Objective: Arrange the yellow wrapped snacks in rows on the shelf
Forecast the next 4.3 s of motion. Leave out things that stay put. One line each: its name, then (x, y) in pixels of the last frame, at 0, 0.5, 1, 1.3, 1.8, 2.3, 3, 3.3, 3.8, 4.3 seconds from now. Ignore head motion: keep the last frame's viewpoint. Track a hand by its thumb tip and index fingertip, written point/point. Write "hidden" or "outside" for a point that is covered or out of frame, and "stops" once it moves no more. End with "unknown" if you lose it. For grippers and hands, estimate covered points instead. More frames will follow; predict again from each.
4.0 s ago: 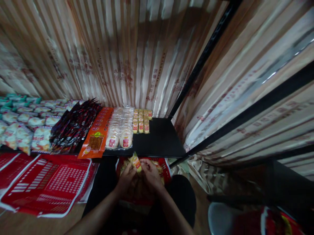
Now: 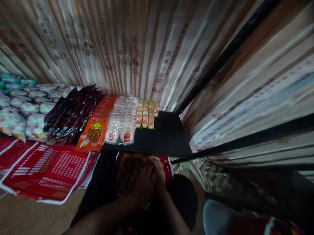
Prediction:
yellow wrapped snack: hidden hidden hidden (139, 170) (143, 171) (145, 169) (156, 148) (163, 130) (159, 114) (158, 114)
left hand: (152, 174)/(154, 166) (133, 179)/(135, 171) (133, 176)/(134, 164) (134, 178)/(136, 166) (138, 173)/(139, 167) (139, 164)/(142, 164) (157, 146)/(157, 145) (162, 130)/(162, 126) (162, 127)/(160, 120) (162, 126)/(159, 119)
right hand: (153, 167)/(149, 160) (139, 179)/(135, 175) unknown

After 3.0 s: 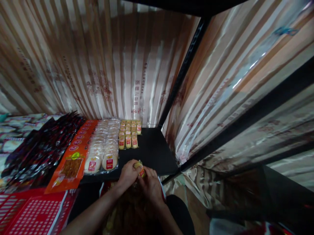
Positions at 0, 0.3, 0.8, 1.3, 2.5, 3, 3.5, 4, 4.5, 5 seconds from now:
yellow wrapped snack: (139, 169) (145, 148) (141, 132) stops
yellow wrapped snack: hidden hidden hidden hidden hidden hidden hidden (122, 198) (131, 202) (136, 191)
left hand: (139, 166)/(140, 165) (143, 148)/(143, 144) (144, 144)/(142, 137) (144, 143)/(141, 137) (117, 205)/(123, 193) unknown
right hand: (141, 175)/(141, 167) (145, 153)/(147, 149) (141, 136)/(142, 135) (141, 135)/(141, 134) (127, 194)/(122, 192) unknown

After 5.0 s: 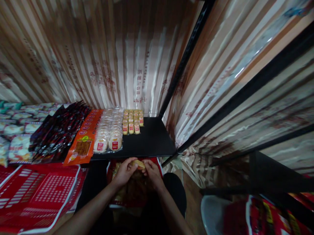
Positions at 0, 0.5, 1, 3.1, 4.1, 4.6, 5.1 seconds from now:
yellow wrapped snack: (139, 165) (145, 153) (155, 139) (145, 115) stops
left hand: (137, 164)/(138, 160) (144, 146)/(144, 148) (151, 139)/(151, 140) (152, 123)/(151, 120) (117, 184)/(119, 179) (126, 174)/(126, 171) (126, 179)/(130, 169)
right hand: (144, 160)/(142, 163) (150, 154)/(148, 151) (157, 140)/(157, 139) (150, 120)/(149, 118) (121, 182)/(117, 179) (131, 174)/(127, 168) (133, 171)/(131, 168)

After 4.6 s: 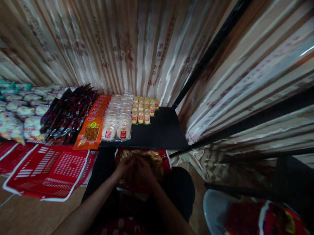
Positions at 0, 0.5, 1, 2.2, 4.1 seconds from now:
yellow wrapped snack: hidden (136, 164) (139, 157) (161, 130) (158, 108)
left hand: (133, 164)/(134, 161) (134, 169)/(139, 160) (134, 162)/(137, 151) (160, 125)/(156, 129) (162, 126)/(162, 118)
right hand: (139, 163)/(135, 157) (142, 162)/(140, 159) (147, 160)/(147, 152) (162, 135)/(162, 127) (161, 118)/(161, 114)

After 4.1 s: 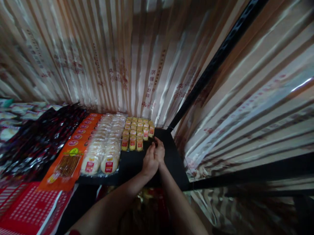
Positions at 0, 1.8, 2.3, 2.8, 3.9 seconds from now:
yellow wrapped snack: hidden hidden (125, 206) (127, 211) (156, 162)
right hand: (154, 143)/(155, 138) (123, 201)/(118, 192) unknown

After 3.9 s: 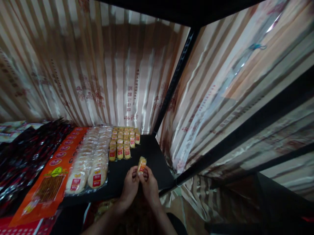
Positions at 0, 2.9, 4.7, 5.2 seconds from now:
yellow wrapped snack: (142, 165) (138, 140) stops
left hand: (140, 174)/(140, 169) (141, 156)/(143, 148) (97, 218)/(102, 212) (104, 214)/(109, 209)
right hand: (140, 172)/(142, 166) (149, 142)/(146, 140) (108, 220)/(103, 212) (107, 229)/(110, 207)

